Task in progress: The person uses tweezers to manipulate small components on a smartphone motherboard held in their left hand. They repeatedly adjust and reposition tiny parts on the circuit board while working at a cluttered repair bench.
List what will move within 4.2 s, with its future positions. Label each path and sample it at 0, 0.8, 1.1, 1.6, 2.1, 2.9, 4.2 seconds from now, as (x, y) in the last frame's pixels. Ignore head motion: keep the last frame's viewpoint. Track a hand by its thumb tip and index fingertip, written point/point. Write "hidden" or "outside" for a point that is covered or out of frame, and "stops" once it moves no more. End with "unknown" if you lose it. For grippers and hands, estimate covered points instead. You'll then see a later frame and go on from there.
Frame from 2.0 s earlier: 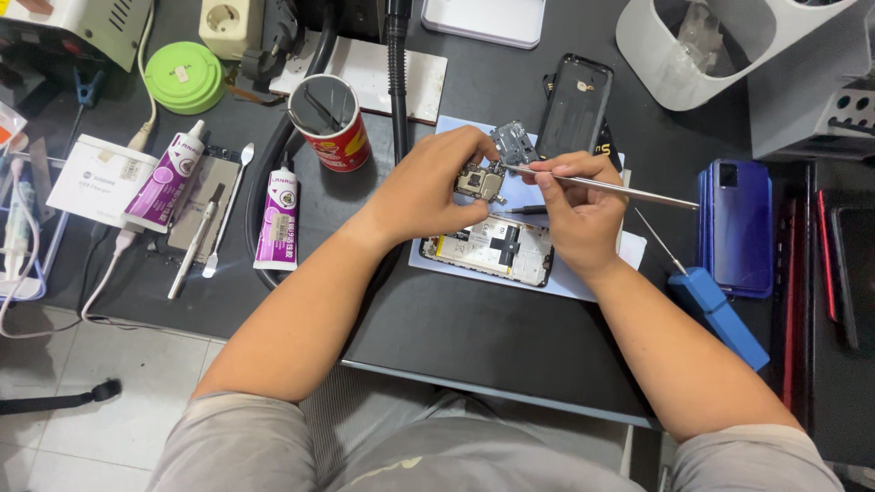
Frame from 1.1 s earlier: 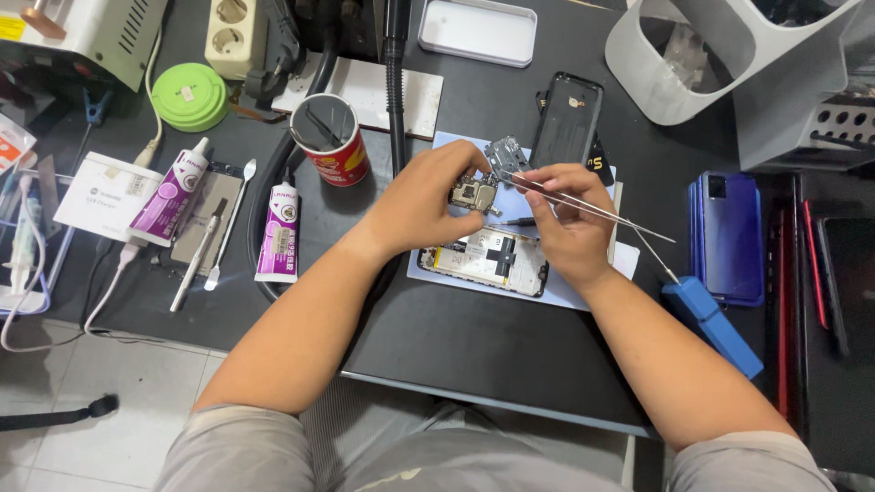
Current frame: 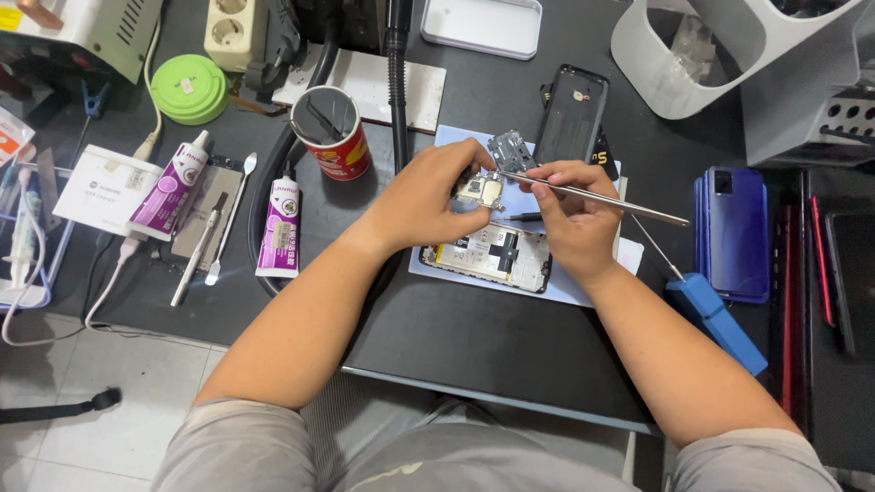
smartphone motherboard: (479, 190) (478, 204) (477, 208) (477, 209) (478, 210) (482, 209) (493, 178)
long metal tweezers: (596, 198) (535, 231) (525, 235) (526, 243) (527, 246) (520, 249) (593, 220)
left hand: (485, 209)/(484, 173) (489, 220)/(488, 190) (483, 229)/(494, 193) (482, 231)/(492, 185) (482, 230)/(487, 189) (486, 226)/(496, 172) (498, 202)/(507, 154)
right hand: (537, 190)/(554, 178) (511, 201)/(515, 183) (507, 205)/(510, 193) (508, 209)/(510, 193) (506, 208)/(509, 196) (508, 209)/(507, 202) (547, 185)/(571, 188)

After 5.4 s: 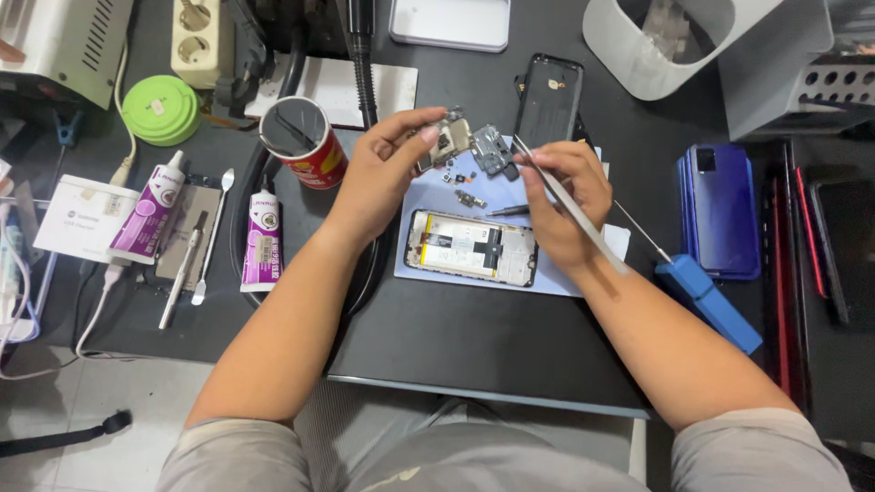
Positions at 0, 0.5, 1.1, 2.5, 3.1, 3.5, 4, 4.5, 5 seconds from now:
smartphone motherboard: (446, 139) (454, 145) (463, 157) (473, 172) (466, 171) (464, 173) (461, 174) (458, 165) (461, 163)
left hand: (442, 137)/(450, 113) (456, 144)/(454, 118) (469, 151)/(465, 132) (478, 172)/(491, 159) (475, 174)/(485, 159) (472, 175)/(484, 160) (469, 175)/(482, 161) (468, 163)/(476, 146) (472, 164)/(477, 146)
right hand: (524, 169)/(534, 158) (521, 174)/(525, 162) (518, 181)/(527, 172) (514, 190)/(520, 184) stops

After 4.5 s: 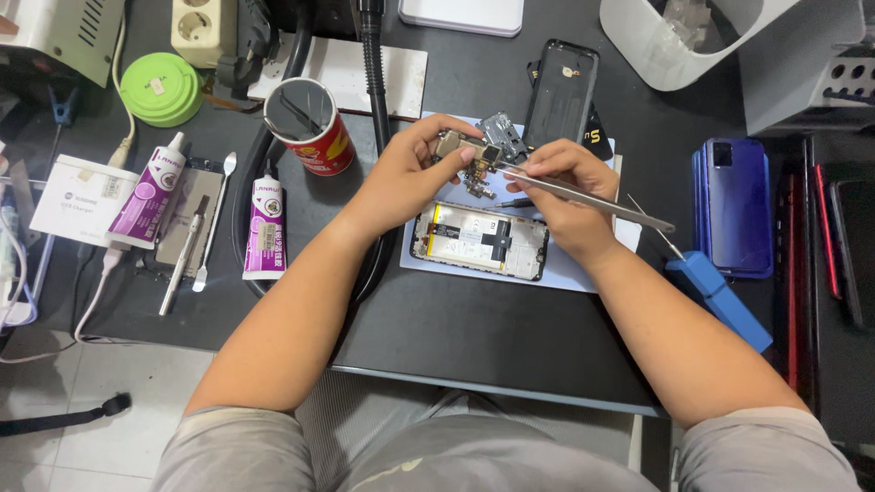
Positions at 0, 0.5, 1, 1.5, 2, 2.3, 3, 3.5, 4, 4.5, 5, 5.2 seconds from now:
smartphone motherboard: (466, 156) (469, 154) (471, 163) (475, 167) (474, 168) (474, 166) (495, 168) (491, 168) (477, 163) stops
left hand: (476, 153)/(485, 136) (481, 155)/(486, 136) (485, 164)/(479, 138) (482, 180)/(502, 139) (482, 180)/(498, 139) (486, 180)/(499, 136) (493, 183)/(500, 131) (487, 172)/(498, 128) (485, 168)/(506, 132) stops

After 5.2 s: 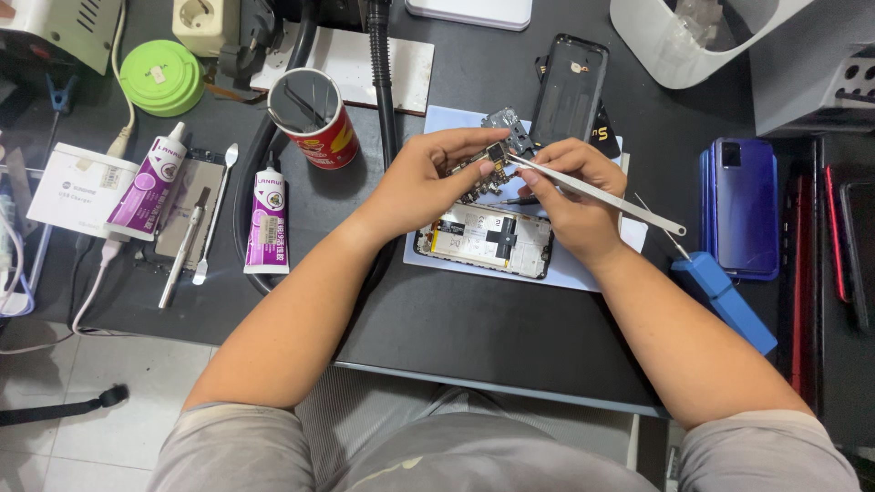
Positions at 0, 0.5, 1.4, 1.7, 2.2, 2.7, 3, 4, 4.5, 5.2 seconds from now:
smartphone motherboard: (480, 167) (479, 167) (475, 169) (473, 170) (474, 172) (479, 173) (473, 184) (475, 182) (461, 165) (454, 163)
long metal tweezers: (595, 193) (595, 194) (588, 198) (588, 195) (594, 174) (605, 172) (595, 182) (592, 204) (469, 437) (378, 430)
left hand: (491, 170)/(507, 131) (488, 169)/(505, 136) (489, 172)/(500, 135) (484, 173)/(499, 135) (485, 173)/(505, 141) (489, 176)/(511, 148) (490, 181)/(502, 172) (496, 175)/(502, 171) (485, 166)/(491, 149) (476, 167)/(483, 151)
right hand: (526, 173)/(537, 176) (524, 175)/(534, 177) (521, 176)/(532, 177) (521, 174)/(531, 178) (534, 171)/(540, 176) (543, 166)/(551, 168) (530, 175)/(537, 179) (522, 181)/(533, 181) outside/(368, 484) outside

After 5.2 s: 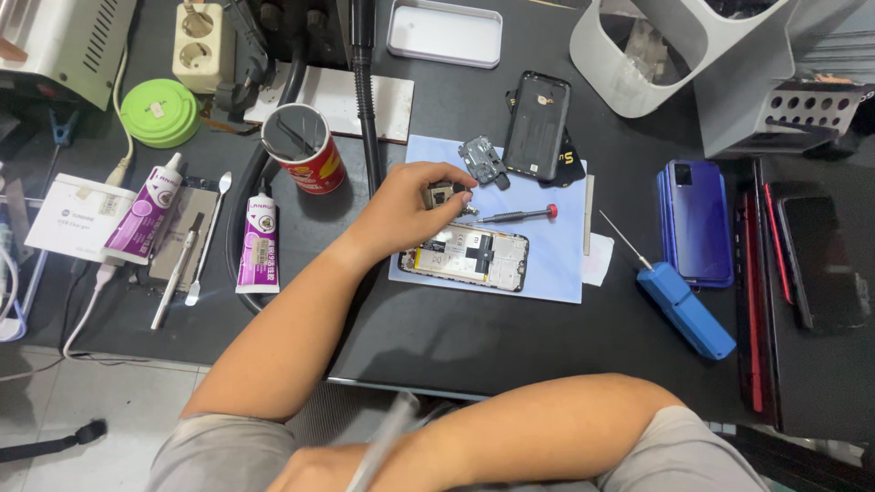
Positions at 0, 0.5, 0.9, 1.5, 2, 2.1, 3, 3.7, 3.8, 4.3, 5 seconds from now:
smartphone motherboard: (446, 195) (445, 195) (431, 172) (452, 181) (461, 176) (463, 176) (462, 171) (462, 175) stops
long metal tweezers: (380, 448) (388, 447) (571, 224) (571, 238) (523, 218) (518, 220) (517, 231) (516, 244) (513, 245) stops
left hand: (466, 199)/(472, 184) (467, 199)/(471, 185) (449, 172)/(457, 144) (451, 173)/(446, 149) (453, 171)/(456, 137) (454, 170)/(459, 137) (460, 200)/(463, 140) (463, 204)/(462, 150) stops
right hand: outside outside (503, 200)/(500, 192) (532, 193)/(516, 196) (477, 208)/(502, 172) (473, 209)/(497, 172) (476, 203)/(493, 158) stops

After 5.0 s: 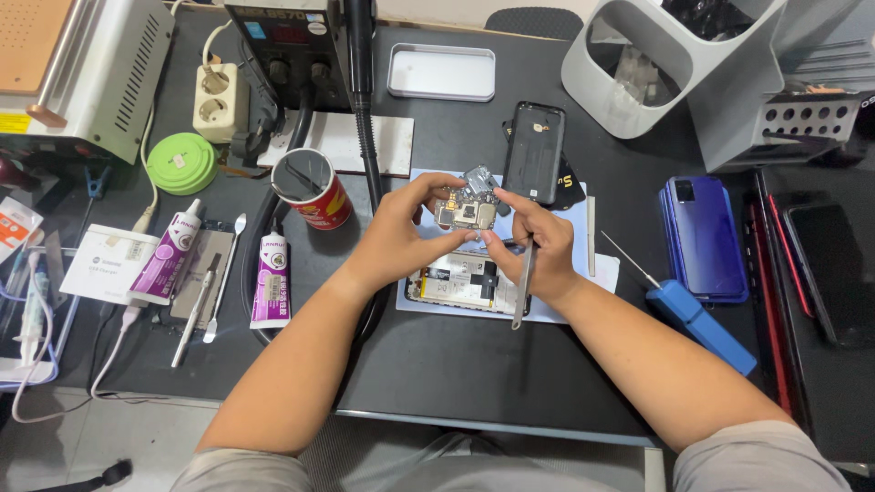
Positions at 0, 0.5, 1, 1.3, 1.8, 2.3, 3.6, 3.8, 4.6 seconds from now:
left hand: (471, 237)/(465, 183) (470, 236)/(463, 184) (469, 238)/(463, 185) (466, 237)/(463, 178) (463, 234)/(461, 179) (459, 225)/(447, 174) (467, 238)/(468, 183) (466, 240)/(464, 186) (460, 214)/(466, 224)
right hand: (486, 235)/(498, 189) (485, 235)/(497, 188) (485, 236)/(498, 189) (487, 233)/(500, 188) (488, 231)/(505, 185) (490, 230)/(504, 192) (490, 232)/(508, 186) (490, 231)/(509, 186) (507, 218)/(513, 221)

